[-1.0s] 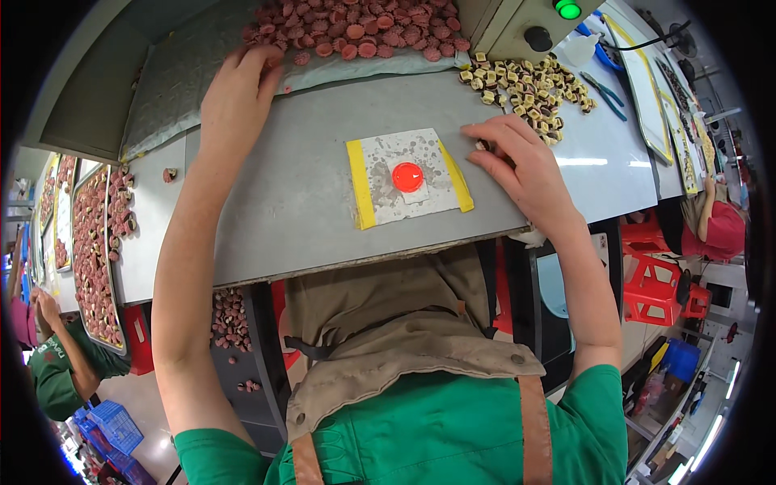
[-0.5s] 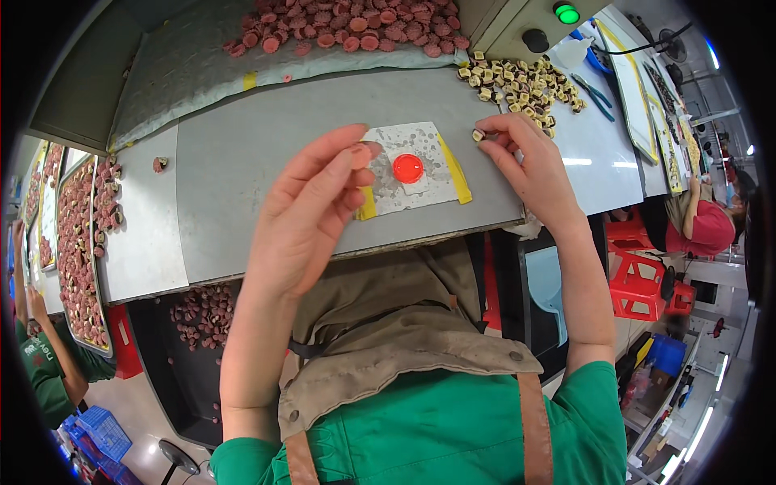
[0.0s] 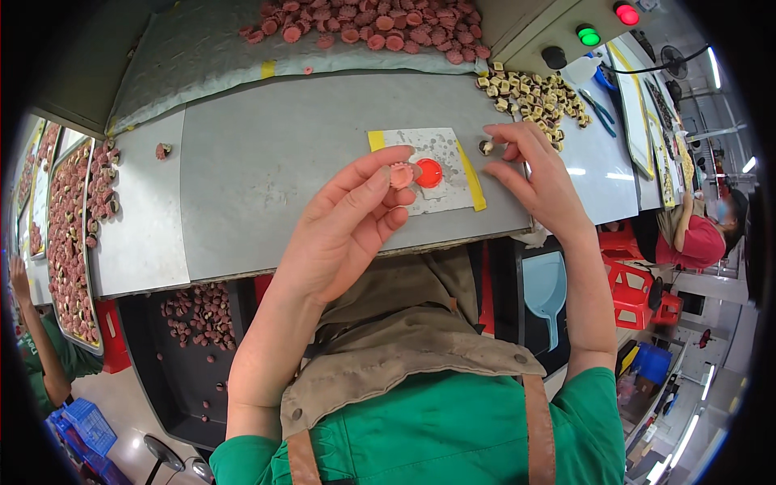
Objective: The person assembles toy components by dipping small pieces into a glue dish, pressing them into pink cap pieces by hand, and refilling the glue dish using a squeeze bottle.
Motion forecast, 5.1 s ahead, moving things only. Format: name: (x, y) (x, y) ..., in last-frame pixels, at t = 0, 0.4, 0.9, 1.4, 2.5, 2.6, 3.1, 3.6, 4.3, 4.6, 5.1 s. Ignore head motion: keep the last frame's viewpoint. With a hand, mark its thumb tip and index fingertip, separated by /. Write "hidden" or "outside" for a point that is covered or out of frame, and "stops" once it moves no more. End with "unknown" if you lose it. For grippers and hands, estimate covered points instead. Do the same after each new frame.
pink ridged cap: (401, 176) (394, 176) (391, 171) (391, 175) (434, 203) (440, 216) (445, 217) (444, 209) (334, 151) hidden hidden
small cream and brown toy piece: (486, 147) (484, 150) (481, 152) (424, 176) (439, 202) (445, 214) (450, 218) (436, 207) (332, 156) hidden hidden
left hand: (372, 171)/(395, 149) (368, 176)/(393, 151) (374, 179)/(387, 147) (377, 181)/(388, 151) (415, 198)/(421, 169) (421, 200)/(420, 161) (435, 206)/(430, 154) (428, 186)/(435, 156) (272, 199)/(272, 173) (295, 147)/(301, 112) (213, 91)/(218, 71)
right hand: (494, 163)/(494, 141) (496, 158)/(487, 140) (497, 159)/(485, 144) (445, 182)/(432, 164) (443, 213)/(452, 175) (440, 229)/(446, 177) (434, 242)/(439, 197) (443, 229)/(445, 188) (506, 125)/(498, 110) (502, 113)/(501, 96) (502, 125)/(503, 107)

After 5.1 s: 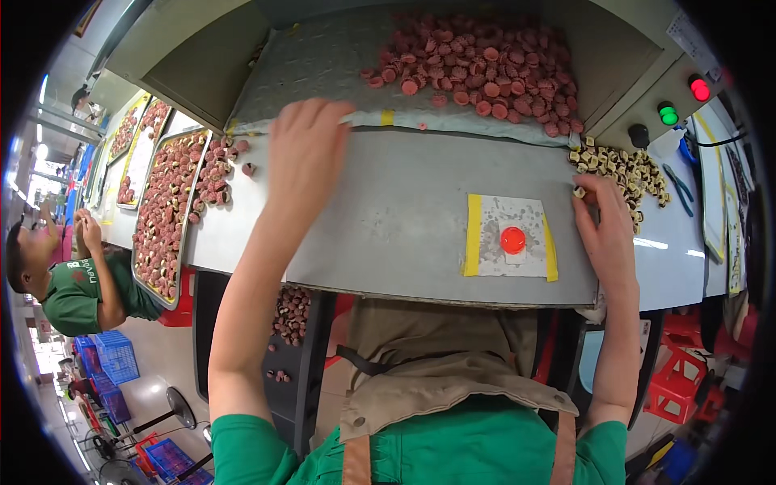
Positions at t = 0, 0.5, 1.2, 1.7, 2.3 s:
pink ridged cap: hidden (376, 95) (487, 235) (478, 232) (481, 233)
small cream and brown toy piece: (578, 192) (569, 219) (557, 216) (551, 217) (509, 239)
left hand: (337, 129)/(342, 111) (392, 101)/(388, 90) (470, 231)/(488, 211) (457, 226)/(475, 208) (460, 231)/(481, 212)
right hand: (583, 202)/(585, 185) (576, 228)/(573, 210) (562, 228)/(559, 205) (563, 223)/(557, 208) (521, 246)/(518, 231)

